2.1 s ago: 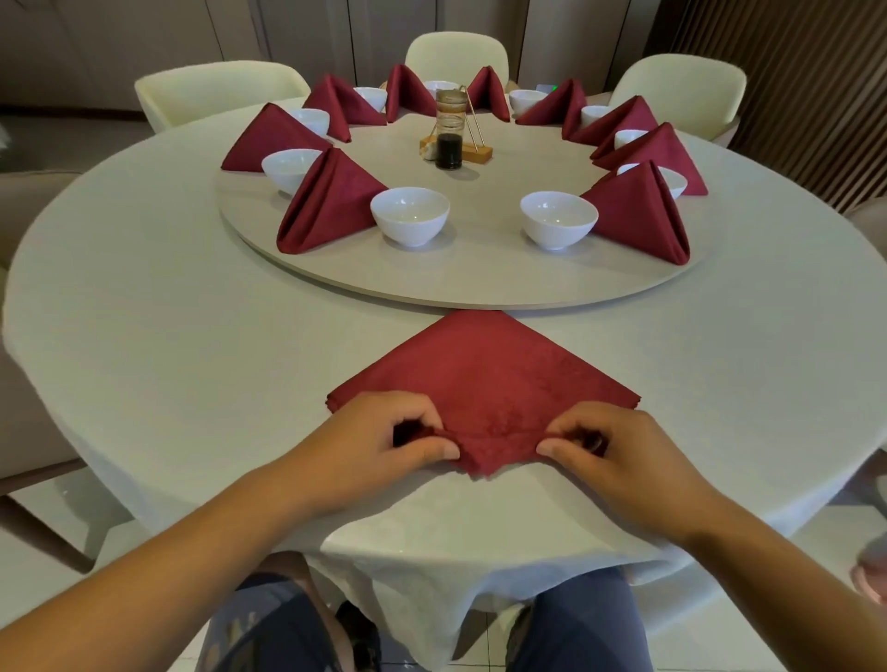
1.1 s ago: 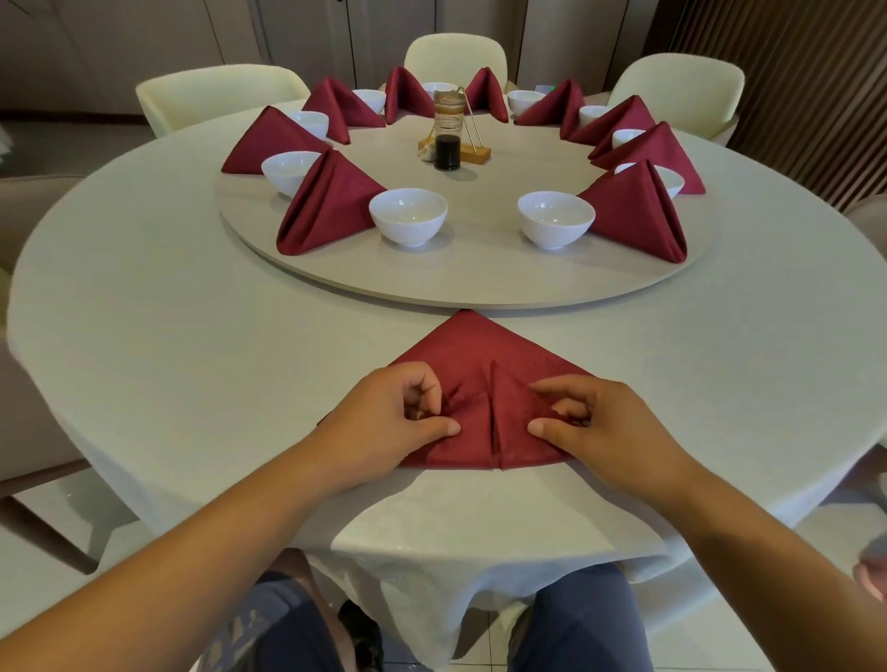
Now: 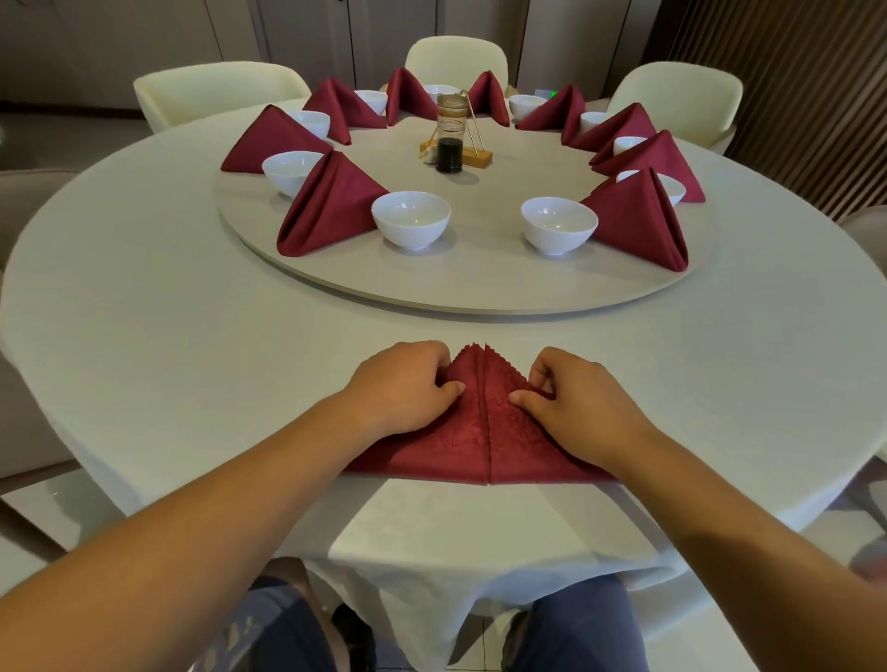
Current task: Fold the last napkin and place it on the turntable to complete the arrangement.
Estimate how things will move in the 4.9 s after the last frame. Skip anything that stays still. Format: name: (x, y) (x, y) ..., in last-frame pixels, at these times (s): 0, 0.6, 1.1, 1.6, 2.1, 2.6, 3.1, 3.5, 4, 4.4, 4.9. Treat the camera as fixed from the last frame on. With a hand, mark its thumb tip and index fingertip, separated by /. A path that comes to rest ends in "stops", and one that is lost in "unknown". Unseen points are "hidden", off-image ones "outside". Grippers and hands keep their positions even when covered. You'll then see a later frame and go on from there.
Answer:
red cloth napkin: (482, 427) (482, 423) (480, 452) (502, 450) (510, 447) (510, 446) (488, 432) (484, 436) (481, 434) (513, 431) (494, 435)
left hand: (462, 382)/(441, 383) (470, 381)/(441, 373) (473, 396)/(442, 377) (493, 466)/(515, 410) (489, 476)/(501, 406) (494, 472)/(508, 391) (462, 513)/(472, 457) (451, 514)/(444, 425) (424, 488)/(418, 405) (479, 440)/(509, 391) (453, 388)/(492, 359)
right hand: (509, 390)/(536, 393) (496, 389)/(527, 389) (488, 407)/(523, 398) (529, 376)/(537, 386) (572, 517)/(571, 458) (549, 518)/(540, 472) (501, 507)/(484, 474) (502, 502)/(488, 484) (502, 513)/(481, 481) (506, 523)/(485, 493) (513, 524)/(487, 487)

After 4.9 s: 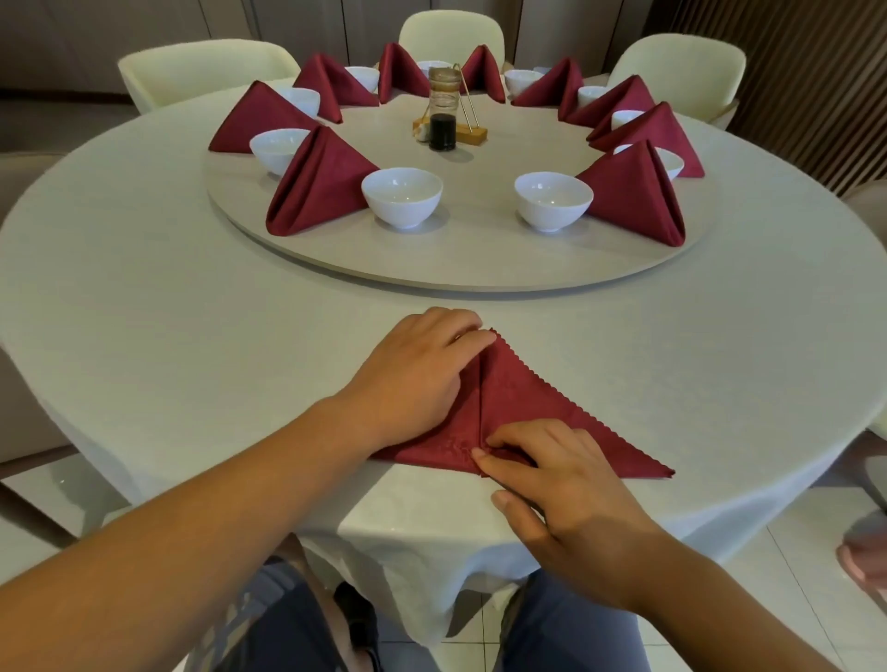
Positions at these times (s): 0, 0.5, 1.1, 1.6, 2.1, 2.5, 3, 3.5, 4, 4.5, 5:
red cloth napkin: (485, 409) (486, 397) (484, 398) (481, 414) (475, 420) (479, 421) (476, 387) (494, 428) (483, 422) (462, 429) (450, 411)
left hand: (444, 364)/(484, 333) (507, 474)/(497, 446) (519, 464)/(510, 447) (498, 458)/(498, 452) (434, 391)/(407, 327) (446, 395)/(440, 343) (473, 432)/(482, 371) (467, 435)/(478, 369) (473, 434)/(481, 371) (461, 382)/(450, 329) (418, 352)/(418, 322)
right hand: (503, 495)/(479, 460) (552, 484)/(541, 463) (579, 449)/(577, 447) (514, 470)/(513, 431) (529, 412)/(519, 403) (541, 418)/(512, 409) (475, 460)/(474, 412) (537, 490)/(551, 419) (499, 483)/(505, 413) (483, 490)/(490, 430) (457, 472)/(467, 457)

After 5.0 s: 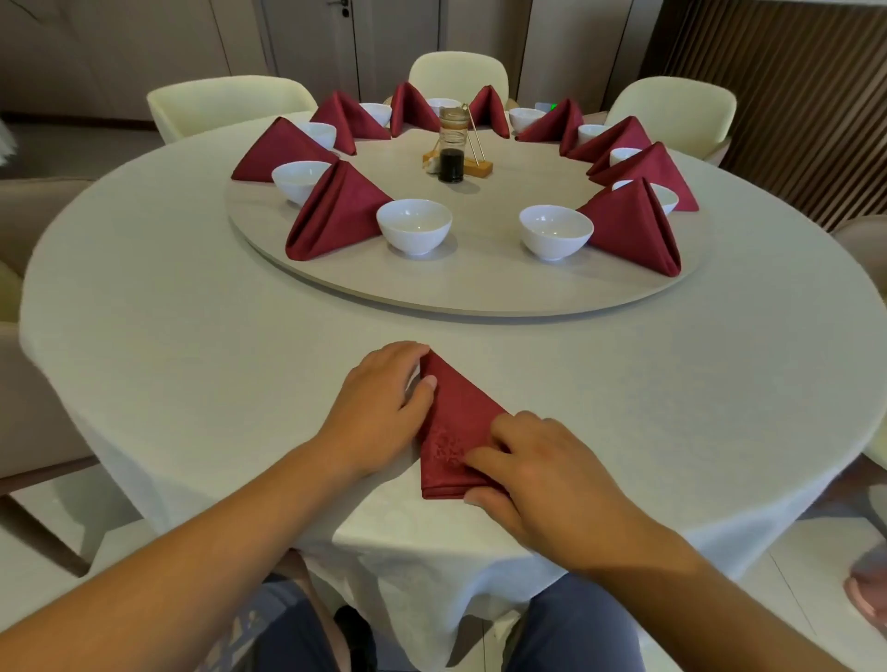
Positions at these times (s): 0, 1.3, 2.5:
red cloth napkin: (460, 430) (498, 389) (498, 236)
left hand: (431, 373)/(430, 345) (504, 329)/(489, 313) (494, 246)/(489, 210)
right hand: (467, 488)/(476, 474) (509, 314)/(502, 315) (518, 228)/(519, 230)

